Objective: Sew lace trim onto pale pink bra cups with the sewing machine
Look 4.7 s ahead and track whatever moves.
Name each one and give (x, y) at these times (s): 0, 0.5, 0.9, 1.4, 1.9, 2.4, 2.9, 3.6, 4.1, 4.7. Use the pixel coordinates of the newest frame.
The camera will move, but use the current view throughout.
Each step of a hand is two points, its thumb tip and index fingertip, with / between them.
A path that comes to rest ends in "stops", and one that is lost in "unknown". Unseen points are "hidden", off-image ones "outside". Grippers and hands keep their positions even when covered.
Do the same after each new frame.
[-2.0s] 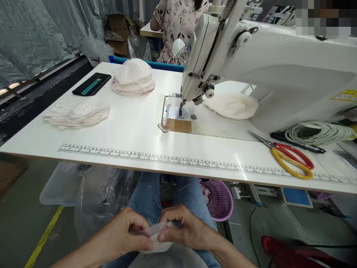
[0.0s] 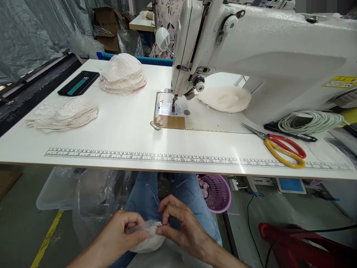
pale pink lace piece with mesh lining: (148, 237) (146, 237) (147, 236) (148, 237) (149, 238) (150, 236) (152, 239) (146, 237) (174, 190) (191, 217)
pale pink lace piece: hidden hidden hidden hidden hidden hidden hidden hidden (97, 137) (108, 114)
left hand: (149, 230)/(140, 241) (149, 231)/(141, 240) (149, 229)/(143, 238) (152, 228)/(142, 241) (153, 231)/(144, 243) (152, 234)/(143, 244) (153, 233)/(144, 240) (152, 226)/(133, 230) (114, 93)/(105, 109) (197, 211)/(181, 210)
right hand: (156, 230)/(166, 229) (154, 232)/(158, 227) (153, 239)/(164, 227) (154, 227)/(161, 226) (154, 229)/(164, 228) (154, 234)/(162, 218) (157, 232)/(163, 217) (157, 223)/(165, 224) (196, 184)/(193, 177) (205, 203)/(199, 198)

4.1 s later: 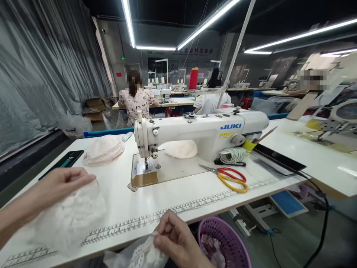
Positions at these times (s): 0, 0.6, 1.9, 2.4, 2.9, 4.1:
pale pink lace piece with mesh lining: (142, 255) outside outside outside outside outside
pale pink lace piece: (73, 217) (87, 188) stops
left hand: (95, 176)/(85, 189) outside outside outside outside outside
right hand: (156, 239)/(161, 234) (173, 260)/(171, 258) outside (192, 262)/outside outside (220, 266)/outside

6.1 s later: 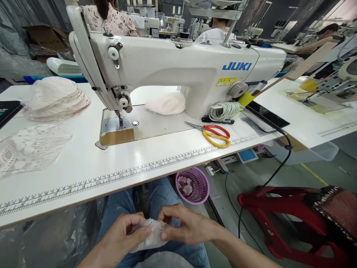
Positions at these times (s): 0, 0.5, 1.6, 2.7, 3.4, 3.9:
left hand: (154, 225)/(147, 242) (152, 227)/(144, 240) (155, 225)/(149, 234) (156, 224)/(151, 231) (155, 223)/(151, 235) (152, 226)/(151, 235)
right hand: (160, 240)/(160, 231) (156, 229)/(157, 227) (155, 227)/(155, 220) (153, 228)/(155, 221) (156, 218)/(160, 222) (156, 218)/(159, 221)

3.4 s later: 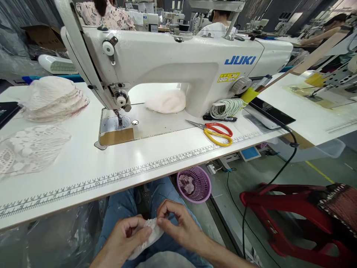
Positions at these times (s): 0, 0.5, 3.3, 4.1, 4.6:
pale pink lace piece with mesh lining: (148, 235) (150, 233) (111, 136) (118, 133) (119, 134)
left hand: (156, 225)/(152, 237) (153, 228)/(152, 236) (109, 126)/(117, 129) (122, 134)/(123, 126) (119, 130)/(124, 125)
right hand: (157, 220)/(161, 224) (157, 220)/(160, 223) (123, 131)/(123, 135) (125, 127)/(121, 126) (126, 128)/(121, 127)

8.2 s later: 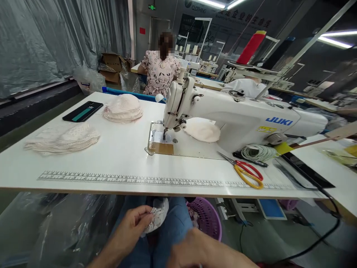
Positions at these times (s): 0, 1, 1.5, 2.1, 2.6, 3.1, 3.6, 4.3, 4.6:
pale pink lace piece with mesh lining: (156, 215) (160, 236) (159, 233) (150, 254) (151, 257) (148, 264) (149, 264) outside outside
left hand: (157, 212)/(158, 219) (143, 228)/(146, 236) (150, 225)/(151, 239) (144, 253)/(141, 263) (154, 253)/(143, 264) (139, 264)/outside outside outside outside
right hand: outside (162, 224)/(163, 224) (164, 225)/(167, 228) (160, 246)/(165, 248) (159, 254)/(158, 254) (162, 257)/(160, 256) (160, 253)/(159, 255) (161, 257)/(159, 257) (161, 257)/(159, 258)

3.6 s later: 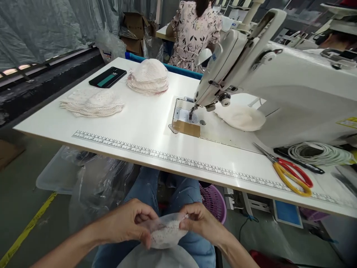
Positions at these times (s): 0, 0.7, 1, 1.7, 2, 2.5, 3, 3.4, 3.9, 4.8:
pale pink lace piece with mesh lining: (165, 232) (161, 235) (161, 233) (158, 239) (157, 235) (159, 235) (154, 234) (154, 241) (155, 242) (159, 232)
left hand: (156, 244)/(161, 234) (150, 243)/(158, 237) (151, 244)/(157, 236) (151, 260)/(146, 250) (148, 251)/(141, 249) (156, 242)/(154, 244) (150, 239)/(143, 243) (150, 247)/(140, 249) (153, 240)/(142, 242) (161, 234)/(150, 234)
right hand: (177, 226)/(174, 226) (176, 229)/(174, 228) (177, 229)/(174, 228) (168, 238)/(165, 238) (166, 235)/(163, 236) (165, 234)/(162, 235) (157, 243)/(160, 236) (159, 241)/(161, 245) (160, 244)/(161, 240) (163, 232)/(165, 234)

